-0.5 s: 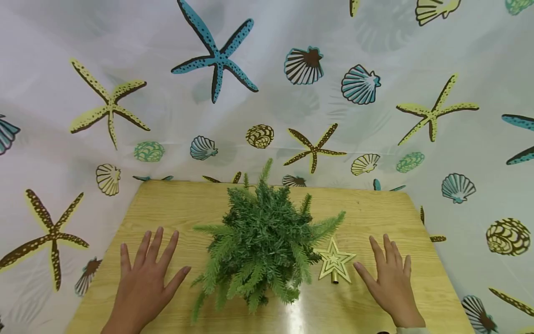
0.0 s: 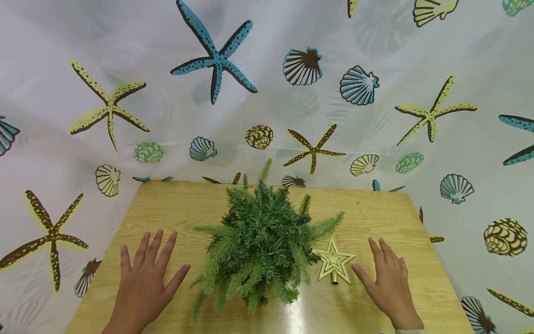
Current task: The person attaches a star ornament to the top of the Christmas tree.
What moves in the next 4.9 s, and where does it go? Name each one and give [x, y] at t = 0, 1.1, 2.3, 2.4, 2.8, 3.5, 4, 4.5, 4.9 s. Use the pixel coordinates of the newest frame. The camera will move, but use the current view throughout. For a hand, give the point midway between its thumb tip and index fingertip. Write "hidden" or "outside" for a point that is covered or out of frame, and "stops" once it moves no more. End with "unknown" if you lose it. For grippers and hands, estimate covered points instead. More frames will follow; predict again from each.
gold star tree topper: [335, 261] [335, 261] [333, 260] [333, 260] [335, 263] [333, 265] [338, 257] [343, 243] [351, 228]
left hand: [179, 241] [186, 217] [243, 229] [243, 230] [245, 231] [243, 231] stops
right hand: [337, 242] [323, 253] [316, 262] [316, 263] [313, 267] [318, 266] [322, 259] [326, 243] [333, 233]

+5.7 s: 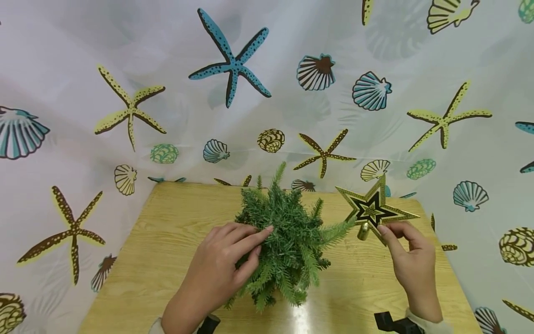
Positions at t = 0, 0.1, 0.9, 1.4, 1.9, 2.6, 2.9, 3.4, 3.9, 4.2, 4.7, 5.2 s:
gold star tree topper: [370, 210] [373, 206] [370, 191] [355, 181] [328, 181] [305, 185] [291, 191] [287, 203] [283, 208] [279, 211] [281, 216] [278, 221]
right hand: [355, 222] [357, 218] [355, 205] [341, 197] [319, 197] [300, 201] [291, 206] [284, 214] [279, 220] [278, 222] [276, 225] [274, 228]

